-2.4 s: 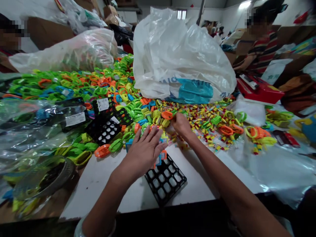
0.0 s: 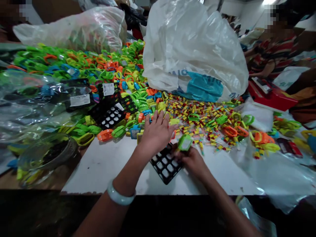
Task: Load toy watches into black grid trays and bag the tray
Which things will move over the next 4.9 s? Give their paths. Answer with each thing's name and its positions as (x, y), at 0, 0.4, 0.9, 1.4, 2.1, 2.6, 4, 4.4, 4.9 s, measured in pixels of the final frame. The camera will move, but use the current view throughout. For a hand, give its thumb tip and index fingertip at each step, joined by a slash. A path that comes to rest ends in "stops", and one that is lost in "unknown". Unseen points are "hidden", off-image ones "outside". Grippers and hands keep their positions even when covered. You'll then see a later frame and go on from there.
black grid tray: (166, 163) (168, 160) (171, 155) (170, 160) (170, 160) (170, 161) (169, 164) (169, 163) (173, 159)
green toy watch: (185, 143) (165, 158) (153, 159) (154, 158) (154, 158) (154, 158) hidden hidden hidden
green toy watch: (222, 120) (222, 120) (222, 120) (222, 120) (194, 137) (168, 154) (165, 155) hidden hidden
green toy watch: hidden hidden hidden hidden (222, 133) (222, 133) (182, 141) (171, 149) (171, 148)
orange toy watch: (230, 130) (230, 130) (230, 130) (230, 130) (230, 130) (230, 130) (230, 130) (230, 130) (213, 130)
left hand: (176, 125)/(169, 114) (170, 132)/(170, 121) (170, 131)/(169, 120) (166, 130)/(168, 119) (170, 130)/(170, 120) unknown
right hand: (174, 152)/(174, 148) (159, 165)/(157, 165) (157, 165)/(153, 162) (216, 126)/(214, 130) (184, 145)/(185, 144) (166, 160)/(162, 157) (170, 150)/(170, 150) (171, 156)/(167, 154) (225, 129)/(227, 130)

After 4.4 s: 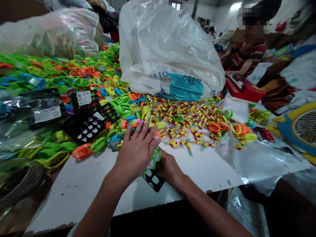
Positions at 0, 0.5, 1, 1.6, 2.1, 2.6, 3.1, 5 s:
black grid tray: (154, 173) (160, 169) stops
orange toy watch: (213, 128) (197, 130) (178, 133) (161, 149) (161, 149) (160, 150) (160, 151) hidden
orange toy watch: (224, 126) (224, 126) (224, 126) (224, 126) (224, 126) (224, 126) (222, 122) (153, 154)
left hand: (158, 142)/(157, 127) (159, 141)/(156, 127) (159, 142)/(156, 127) (152, 144)/(157, 135) unknown
right hand: (158, 163)/(153, 162) (208, 127)/(210, 127) (173, 145)/(174, 143) (157, 150)/(154, 149) unknown

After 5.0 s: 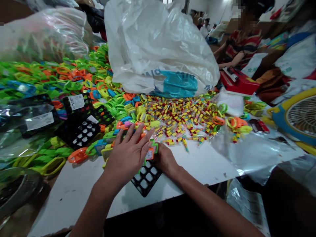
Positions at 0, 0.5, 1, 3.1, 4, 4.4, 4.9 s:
black grid tray: (146, 176) (146, 176) (146, 176) (140, 175) (142, 168) (147, 163) (147, 165)
green toy watch: hidden hidden (184, 112) hidden (140, 175) (139, 174) (125, 187)
left hand: (151, 146)/(154, 130) (153, 151)/(155, 135) (153, 150)/(154, 135) (143, 150)/(146, 134) (145, 147)/(148, 133) (146, 147)/(149, 132) (143, 153)/(146, 136)
right hand: (154, 155)/(151, 152) (210, 112)/(221, 107) (188, 120)/(184, 116) unknown

